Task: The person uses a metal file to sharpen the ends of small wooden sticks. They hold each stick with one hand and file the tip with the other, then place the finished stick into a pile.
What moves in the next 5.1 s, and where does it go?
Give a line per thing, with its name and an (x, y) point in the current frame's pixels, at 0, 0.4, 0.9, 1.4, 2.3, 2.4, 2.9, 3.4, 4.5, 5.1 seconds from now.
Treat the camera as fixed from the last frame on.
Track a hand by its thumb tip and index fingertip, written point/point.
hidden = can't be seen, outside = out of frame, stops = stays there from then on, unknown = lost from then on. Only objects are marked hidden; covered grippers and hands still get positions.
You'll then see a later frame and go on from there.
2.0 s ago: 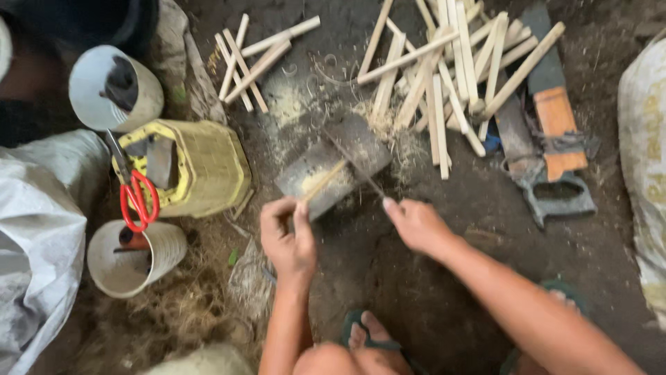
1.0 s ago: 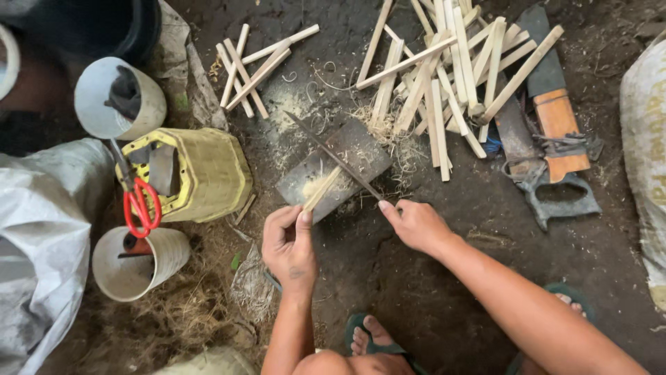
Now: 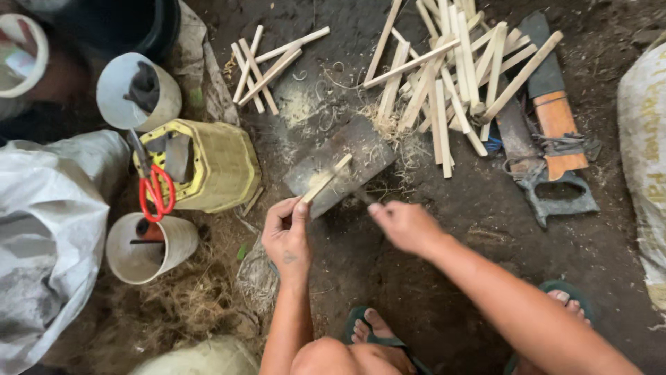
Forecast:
long metal blade with wooden handle: (352, 190) (345, 198) (375, 181) (323, 191) (364, 168) (365, 179) (370, 175) (304, 194) (327, 185) (310, 188)
left hand: (302, 205)/(301, 204) (309, 201)/(306, 198) (310, 202)/(307, 197) (312, 205)/(308, 198) (319, 206)/(312, 203) (315, 207)/(309, 200) (317, 205)/(311, 202) (301, 206)/(298, 206) (307, 201)/(303, 205) (316, 202)/(311, 203)
right hand: (374, 209)/(391, 226) (377, 221)/(392, 235) (391, 201)/(404, 220) (356, 215)/(371, 225) (385, 192)/(401, 208) (381, 197)/(395, 213) (387, 199)/(404, 217) (355, 228)/(372, 230) (374, 217)/(387, 228) (362, 225)/(374, 236)

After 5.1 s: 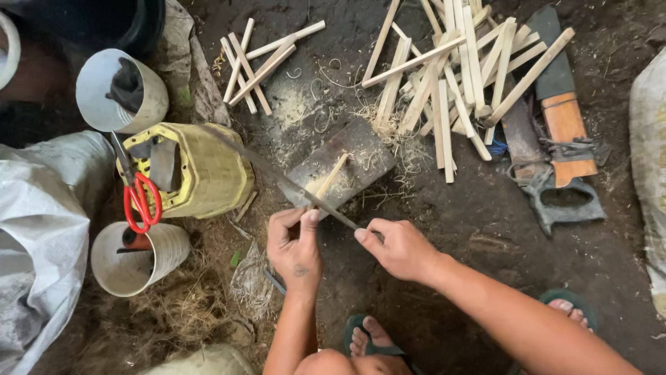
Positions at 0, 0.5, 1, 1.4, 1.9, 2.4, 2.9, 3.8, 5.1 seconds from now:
long metal blade with wooden handle: (307, 195) (311, 203) (344, 206) (319, 199) (311, 200) (371, 178) (355, 194) (363, 170) (376, 196)
thin shaved wooden stick: (327, 182) (328, 180) (328, 181) (324, 180) (330, 183) (326, 188) (325, 189) (346, 190) (312, 193)
left hand: (313, 212)/(308, 213) (307, 212)/(302, 214) (307, 212)/(305, 218) (305, 211)/(300, 216) (321, 215)/(311, 217) (314, 215)/(305, 213) (315, 214)/(306, 213) (285, 226)/(279, 218) (297, 202)/(295, 193)
right hand: (362, 234)/(375, 244) (374, 236)/(385, 244) (377, 225)/(388, 230) (373, 234)/(386, 241) (373, 237)/(386, 243) (393, 205)/(410, 219) (386, 209)/(402, 222) (393, 199)/(388, 181) (387, 227)/(392, 237)

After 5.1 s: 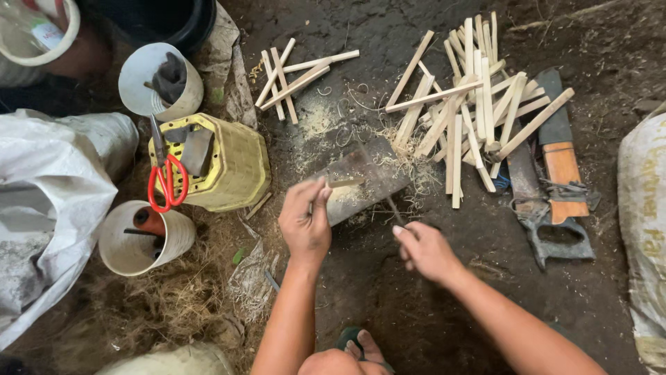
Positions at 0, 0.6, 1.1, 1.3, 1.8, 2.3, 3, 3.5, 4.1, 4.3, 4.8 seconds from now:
long metal blade with wooden handle: (390, 202) (360, 213) (323, 187) (369, 206) (373, 206) (357, 219) (383, 198) (330, 192) (365, 201) (374, 189) (341, 188)
left hand: (327, 189)/(326, 181) (336, 198)/(333, 194) (329, 198)/(329, 196) (329, 199)/(328, 195) (320, 201)/(325, 198) (324, 201)/(323, 200) (322, 203)/(322, 197) (328, 204)/(324, 195) stops
right hand: (397, 230)/(400, 242) (377, 235)/(378, 255) (377, 242)/(382, 256) (387, 228)/(393, 248) (389, 230)/(393, 252) (382, 238)/(387, 255) (401, 219)/(406, 240) (372, 237)/(377, 250) (383, 226)/(390, 245) (396, 212)/(410, 235) (376, 230)/(382, 244)

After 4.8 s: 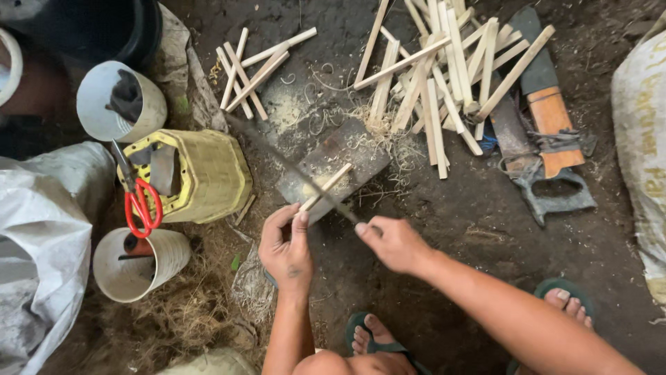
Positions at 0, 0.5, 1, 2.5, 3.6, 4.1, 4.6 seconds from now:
long metal blade with wooden handle: (318, 190) (320, 195) (349, 195) (352, 203) (370, 183) (369, 181) (372, 193)
right hand: (361, 229)/(372, 239) (366, 227)/(376, 239) (368, 222)/(383, 229) (373, 223)/(387, 239) (386, 210)/(400, 233) (387, 202)/(401, 226) (383, 217)/(395, 231)

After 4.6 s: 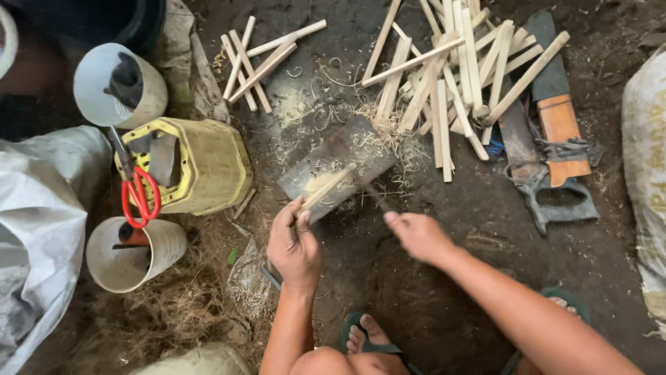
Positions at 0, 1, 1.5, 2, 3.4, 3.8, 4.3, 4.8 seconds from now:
long metal blade with wooden handle: (373, 194) (385, 187) (378, 181) (352, 180) (361, 171) (381, 172) stops
thin shaved wooden stick: (326, 189) (339, 190) (327, 194) (325, 187) (344, 192) (329, 190) (335, 177) (326, 190)
left hand: (303, 210)/(298, 201) (315, 218)/(316, 212) (301, 221)/(303, 214) (267, 218)/(261, 209) (359, 219)/(356, 210) (351, 217)/(346, 208) (349, 215)/(336, 213) (316, 207)/(328, 202)
right hand: (384, 218)/(395, 232) (401, 211)/(410, 230) (398, 210)/(412, 232) (379, 199)/(388, 179) (382, 183)/(382, 168) (409, 213)/(421, 185) (407, 210)/(416, 190) (410, 208)/(424, 179)

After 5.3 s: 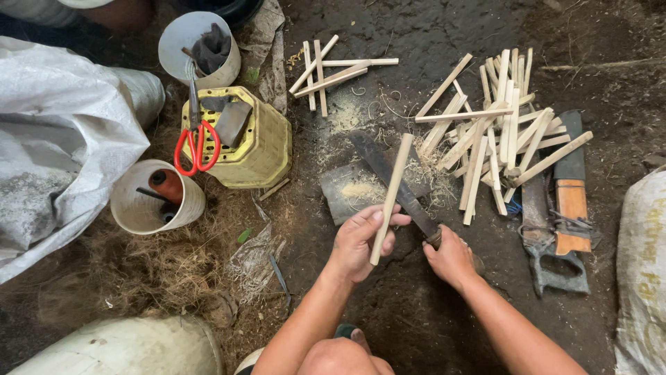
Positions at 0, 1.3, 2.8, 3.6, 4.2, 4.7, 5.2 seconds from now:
long metal blade with wooden handle: (410, 203) (407, 202) (423, 200) (420, 196) (418, 193) (418, 193) (410, 204)
thin shaved wooden stick: (390, 199) (362, 187) (408, 178) (345, 136) (342, 84) stops
flat pale wooden stick: (476, 180) (476, 180) (476, 180) (476, 180) (476, 181) (377, 194) (360, 160)
left hand: (378, 212)/(395, 207) (378, 210)/(361, 180) (378, 190)/(383, 180) (300, 154)/(303, 151) (351, 188)/(351, 185) (381, 178)/(374, 159) (376, 153)/(371, 142)
right hand: (426, 243)/(437, 229) (422, 246)/(441, 223) (420, 237)/(419, 254) (414, 241)/(443, 220) (464, 213)/(478, 209) (399, 236)/(394, 225) (421, 248)/(435, 233)

